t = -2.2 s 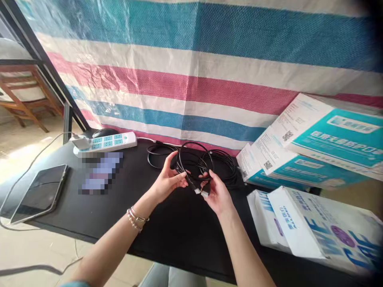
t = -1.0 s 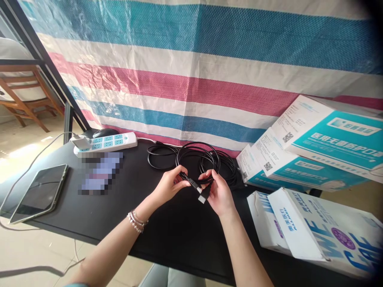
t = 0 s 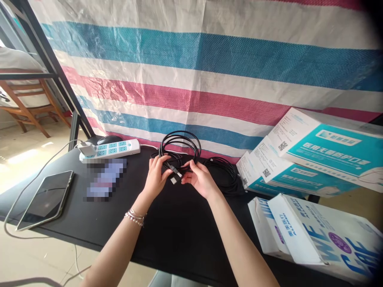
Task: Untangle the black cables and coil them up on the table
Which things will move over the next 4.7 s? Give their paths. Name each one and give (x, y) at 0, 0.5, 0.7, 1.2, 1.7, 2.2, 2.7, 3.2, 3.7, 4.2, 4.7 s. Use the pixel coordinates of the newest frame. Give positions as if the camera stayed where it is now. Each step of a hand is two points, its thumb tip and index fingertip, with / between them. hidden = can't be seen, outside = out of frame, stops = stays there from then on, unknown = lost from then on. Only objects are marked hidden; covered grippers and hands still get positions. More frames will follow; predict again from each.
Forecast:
black coiled cable: (180, 151) (166, 155) (167, 156) (167, 156) (168, 156) (164, 155) (163, 155) (164, 155) (166, 155) (166, 158) (167, 161)
left hand: (171, 168)/(169, 157) (160, 163)/(159, 157) (165, 169)/(161, 160) (166, 170)/(161, 161) (166, 170)/(160, 159) (156, 163)/(150, 154) (142, 163)/(141, 153) (144, 155)/(143, 152) (150, 157)/(146, 147) (154, 160)/(149, 153) (162, 170)/(163, 164)
right hand: (189, 161)/(186, 166) (170, 157)/(170, 158) (170, 161)/(172, 161) (170, 164)/(177, 159) unknown

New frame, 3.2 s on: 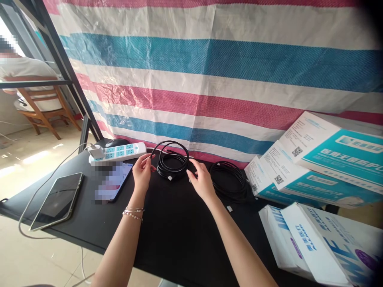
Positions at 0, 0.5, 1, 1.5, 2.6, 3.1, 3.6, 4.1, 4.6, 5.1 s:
black coiled cable: (229, 179) (229, 179) (229, 179) (229, 179) (229, 179) (229, 179) (229, 179) (232, 176) (236, 171) (238, 172)
left hand: (151, 159)/(151, 155) (158, 161)/(154, 150) (161, 164)/(156, 156) (169, 173)/(169, 167) (168, 171)/(167, 163) (174, 170)/(171, 158) (179, 175)/(180, 172) (173, 170)/(175, 167) stops
right hand: (190, 171)/(190, 160) (188, 160)/(187, 156) (184, 164)/(188, 163) (186, 167)/(190, 161) (199, 168)/(199, 162) (226, 179)/(225, 178) (215, 191)/(217, 187) (218, 184)/(219, 187) (231, 180)/(230, 181) (230, 179)/(237, 176)

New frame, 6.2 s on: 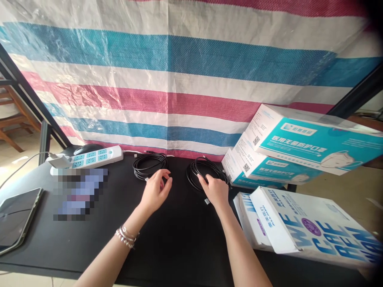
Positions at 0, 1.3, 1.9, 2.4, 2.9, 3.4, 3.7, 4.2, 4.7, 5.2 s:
black coiled cable: (205, 171) (197, 176) (190, 166) (190, 172) (189, 178) (187, 179) (186, 176) (184, 173) (182, 170) (183, 173)
left hand: (169, 178)/(170, 175) (180, 176)/(182, 168) (172, 168)/(170, 159) (171, 169)/(170, 159) (173, 170)/(172, 161) (170, 167)/(169, 168) (169, 167)/(168, 165) (167, 166)/(166, 164) (166, 166)/(165, 163) (165, 165)/(164, 162)
right hand: (199, 176)/(206, 185) (221, 169)/(219, 164) (222, 168)/(211, 162) (228, 167)/(213, 162) (218, 170)/(207, 177) (212, 173)/(197, 178) (212, 171)/(202, 179) (206, 179)/(207, 167) (207, 185)/(204, 164) (209, 175)/(212, 165)

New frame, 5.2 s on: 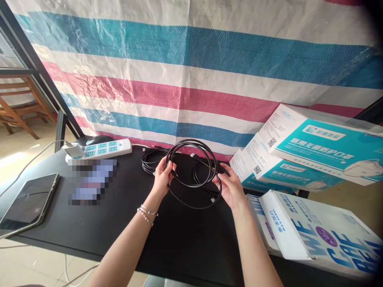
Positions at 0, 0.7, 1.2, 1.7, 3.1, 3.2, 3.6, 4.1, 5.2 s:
black coiled cable: (192, 170) (192, 168) (189, 164) (191, 165) (190, 167) (190, 170) (186, 167) (182, 165) (196, 181)
left hand: (173, 161)/(172, 158) (172, 159)/(171, 157) (170, 159)/(170, 156) (172, 160)/(172, 157) (173, 161)/(169, 159) (175, 163)/(171, 160) (170, 160)/(169, 156) (168, 160)/(167, 156) (182, 168)/(180, 168)
right hand: (217, 174)/(221, 164) (222, 172)/(219, 165) (216, 184)/(214, 166) (222, 180)/(219, 168) (233, 170)/(225, 162) (229, 169)/(224, 162) (212, 172)/(213, 163) (210, 172)/(213, 163) (220, 175)/(212, 181)

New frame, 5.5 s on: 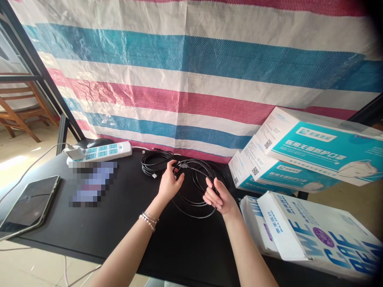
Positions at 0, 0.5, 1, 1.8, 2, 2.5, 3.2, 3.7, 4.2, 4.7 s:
black coiled cable: (194, 185) (192, 188) (192, 190) (195, 184) (197, 181) (202, 171) (198, 171) (195, 166) (199, 168) (200, 168)
left hand: (183, 174)/(177, 163) (184, 173)/(186, 168) (186, 175)/(189, 171) (179, 169)/(176, 166) (178, 169)/(176, 165) (181, 169)/(177, 159) (194, 177)/(194, 185) (192, 182)/(192, 188) (185, 179)/(191, 177) (180, 176)/(186, 176)
right hand: (215, 177)/(212, 188) (212, 179)/(205, 193) (212, 183)/(205, 188) (218, 178)/(205, 182) (212, 183)/(206, 185) (203, 181)/(199, 178) (191, 185)/(190, 175) (189, 187)/(186, 187) (191, 185)/(189, 182) (192, 185)/(190, 181)

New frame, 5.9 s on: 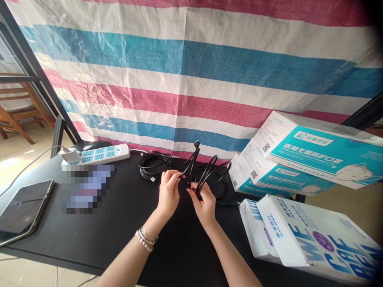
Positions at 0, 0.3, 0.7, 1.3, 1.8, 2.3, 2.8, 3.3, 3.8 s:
left hand: (176, 179)/(183, 177) (178, 179)/(185, 178) (182, 180)/(188, 181) (182, 178)/(185, 180) (176, 177)/(179, 176) (173, 177)/(176, 175) stops
right hand: (191, 189)/(189, 185) (191, 188)/(190, 185) (192, 188)/(190, 184) (197, 185)/(195, 180) (203, 184)/(199, 179) stops

